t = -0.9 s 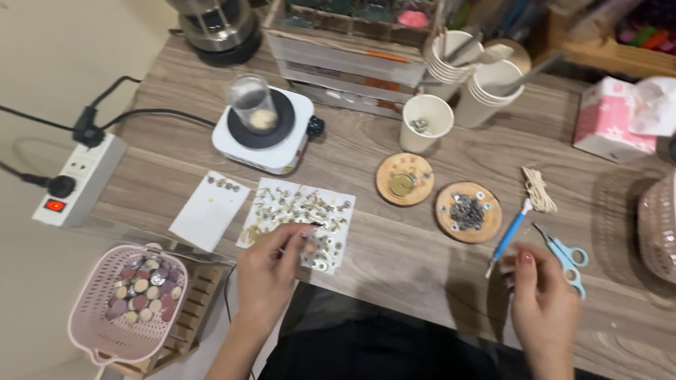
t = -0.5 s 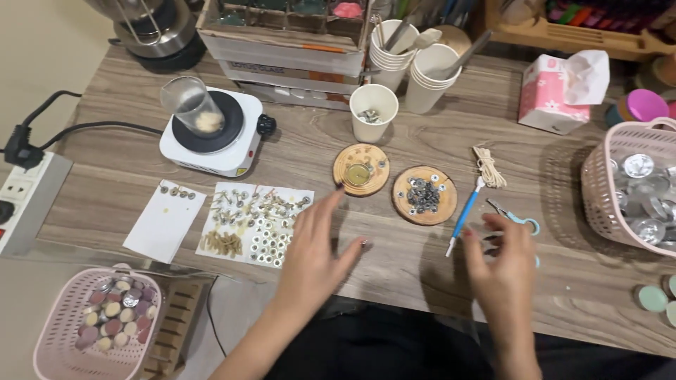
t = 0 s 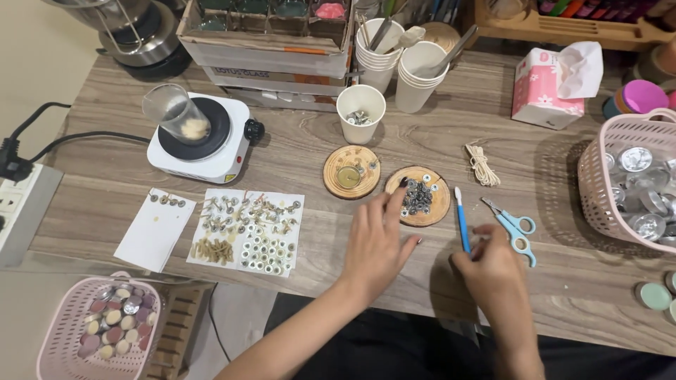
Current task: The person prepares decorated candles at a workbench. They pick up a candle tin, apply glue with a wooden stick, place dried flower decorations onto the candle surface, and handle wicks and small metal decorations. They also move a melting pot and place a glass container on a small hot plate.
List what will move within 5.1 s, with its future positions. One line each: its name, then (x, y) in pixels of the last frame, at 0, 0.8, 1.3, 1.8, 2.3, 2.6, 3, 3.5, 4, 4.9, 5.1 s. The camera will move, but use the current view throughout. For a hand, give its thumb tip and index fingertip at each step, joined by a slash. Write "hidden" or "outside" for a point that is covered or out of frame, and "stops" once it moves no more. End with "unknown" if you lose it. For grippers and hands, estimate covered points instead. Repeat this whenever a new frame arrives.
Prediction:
blue craft tool with white tip: (463, 226) (488, 220) (455, 222) stops
bundle of cream wick string: (482, 165) (482, 165) (478, 158) (523, 145) (390, 211) (372, 218) (350, 235) (332, 246) (332, 252) (345, 234) (347, 231)
wooden coaster with pile of metal wick tabs: (418, 196) (409, 167) stops
paper cup stack with one metal utensil: (419, 76) (419, 76) (419, 76) (419, 76) (419, 76) (419, 76) (428, 61) (489, 37) stops
paper cup stack with several utensils: (378, 53) (378, 53) (378, 53) (378, 53) (378, 53) (378, 53) (378, 53) (378, 53) (378, 53) (394, 7) (397, 15)
left hand: (415, 236)/(395, 186) (421, 261)/(420, 220) (412, 232)/(409, 197) (408, 226)/(403, 192) (399, 228)/(392, 204) (375, 223)/(373, 202) (359, 234)/(358, 222) (348, 247)/(348, 237) (352, 246)/(349, 243) (359, 233)/(357, 223) (356, 229)/(356, 218)
right hand: (459, 252)/(482, 230) (496, 236)/(494, 234) (476, 170)/(495, 153) (521, 158)/(534, 147) (414, 221)/(417, 201) (412, 205)/(402, 194) (415, 85)/(468, 27) (474, 36)/(519, 7) (422, 63)/(454, 4) (389, 28)/outside (397, 90)/(403, 39)

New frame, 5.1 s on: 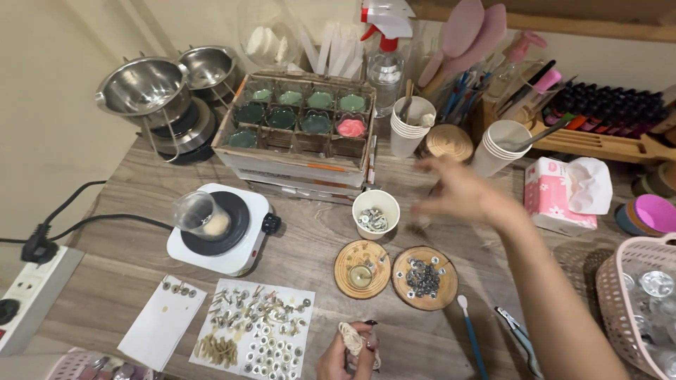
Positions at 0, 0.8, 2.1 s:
paper cup of metal pieces: (375, 214) (444, 178) (422, 230)
left hand: (367, 342)/(366, 329) (372, 348)/(373, 333) (373, 356)/(371, 342)
right hand: (412, 209)/(418, 159) (433, 202)/(461, 154) (419, 255)/(431, 205)

